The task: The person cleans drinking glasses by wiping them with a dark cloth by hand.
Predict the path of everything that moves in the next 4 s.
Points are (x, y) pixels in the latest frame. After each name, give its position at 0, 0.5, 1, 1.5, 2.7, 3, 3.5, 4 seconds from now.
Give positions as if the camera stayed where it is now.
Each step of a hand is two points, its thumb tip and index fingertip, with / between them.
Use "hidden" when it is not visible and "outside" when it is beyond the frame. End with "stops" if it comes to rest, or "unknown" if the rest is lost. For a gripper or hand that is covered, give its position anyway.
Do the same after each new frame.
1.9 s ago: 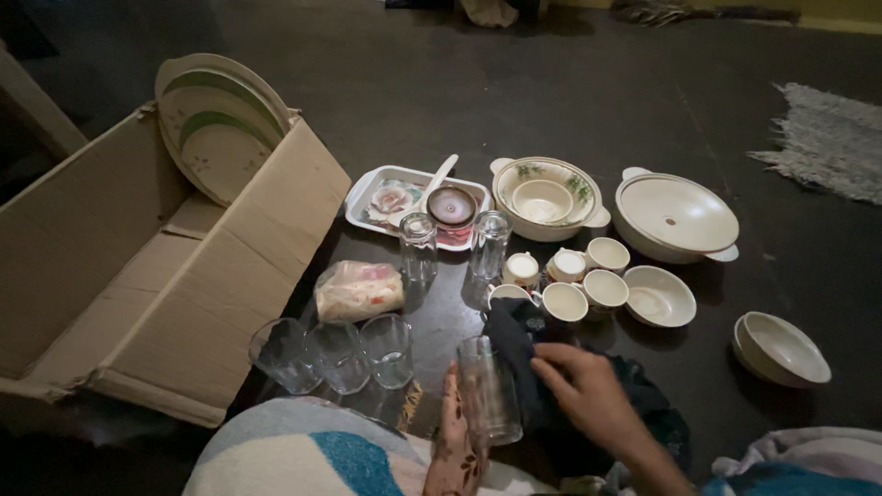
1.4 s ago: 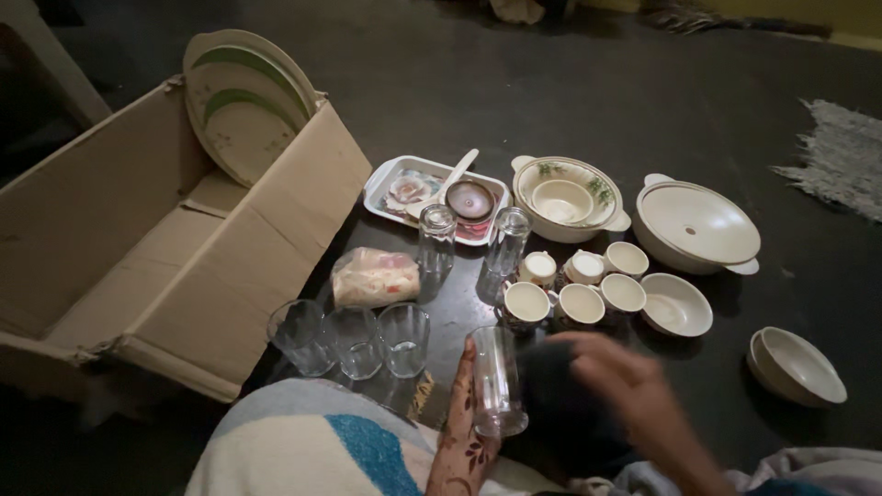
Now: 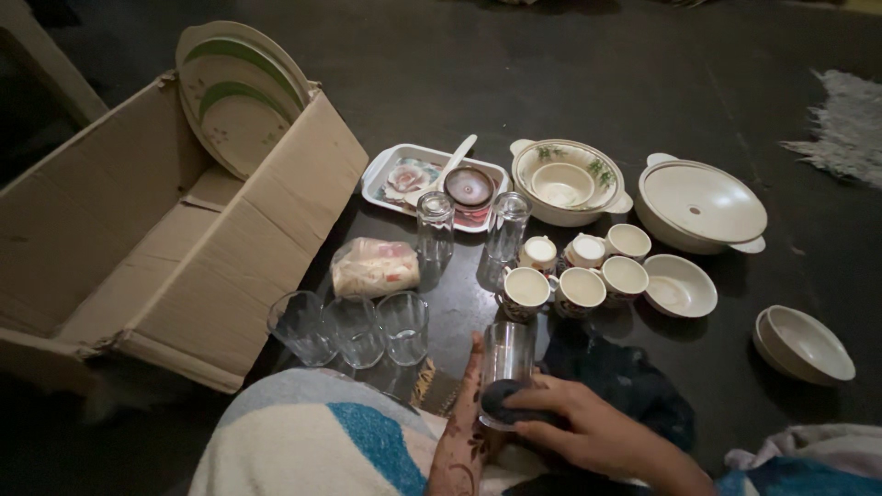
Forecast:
clear tall drinking glass: (506, 375) (502, 366) (509, 369) (502, 376) (475, 362) (466, 356) (481, 363) (505, 379)
dark cloth: (606, 389) (620, 388) (700, 388) (633, 393) (619, 392) (612, 384) (618, 390) (635, 387)
left hand: (486, 330)/(520, 326) (477, 338)/(508, 333) (482, 344)/(509, 335) (485, 348)/(508, 340) (459, 341)/(494, 339) (448, 355)/(485, 352) (445, 363)/(487, 360) (471, 353)/(515, 353)
right hand: (525, 425)/(510, 403) (533, 381)/(541, 342) (620, 356)/(611, 323) (501, 375)/(524, 329) (511, 401)/(505, 370) (523, 412)/(507, 393) (521, 418)/(504, 404) (544, 395)/(523, 368)

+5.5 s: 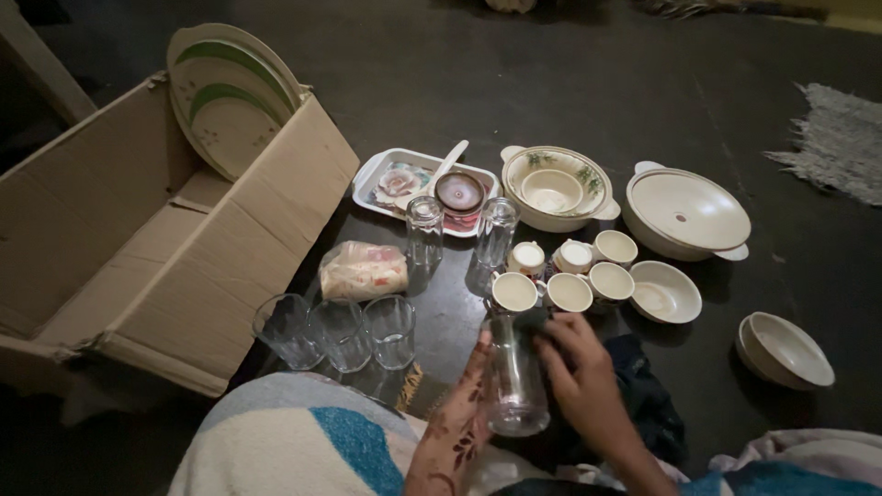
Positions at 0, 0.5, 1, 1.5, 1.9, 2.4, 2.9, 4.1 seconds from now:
clear tall drinking glass: (514, 375) (480, 371) (522, 366) (661, 315) (677, 317) (610, 331) (591, 338) (649, 327)
dark cloth: (627, 393) (617, 396) (635, 377) (635, 377) (686, 392) (592, 338) (592, 382) (873, 463)
left hand: (477, 342)/(508, 344) (434, 341)/(473, 338) (501, 330)/(493, 315) (502, 356)/(494, 348) (566, 336)/(522, 321) (475, 319)/(497, 318) (487, 338)/(508, 331) (539, 325)/(552, 329)
right hand: (542, 348)/(539, 333) (523, 390)/(524, 380) (555, 350)/(535, 343) (680, 281)/(628, 295) (716, 284)/(647, 298) (631, 292)/(586, 306) (602, 310)/(579, 311) (677, 297)/(623, 298)

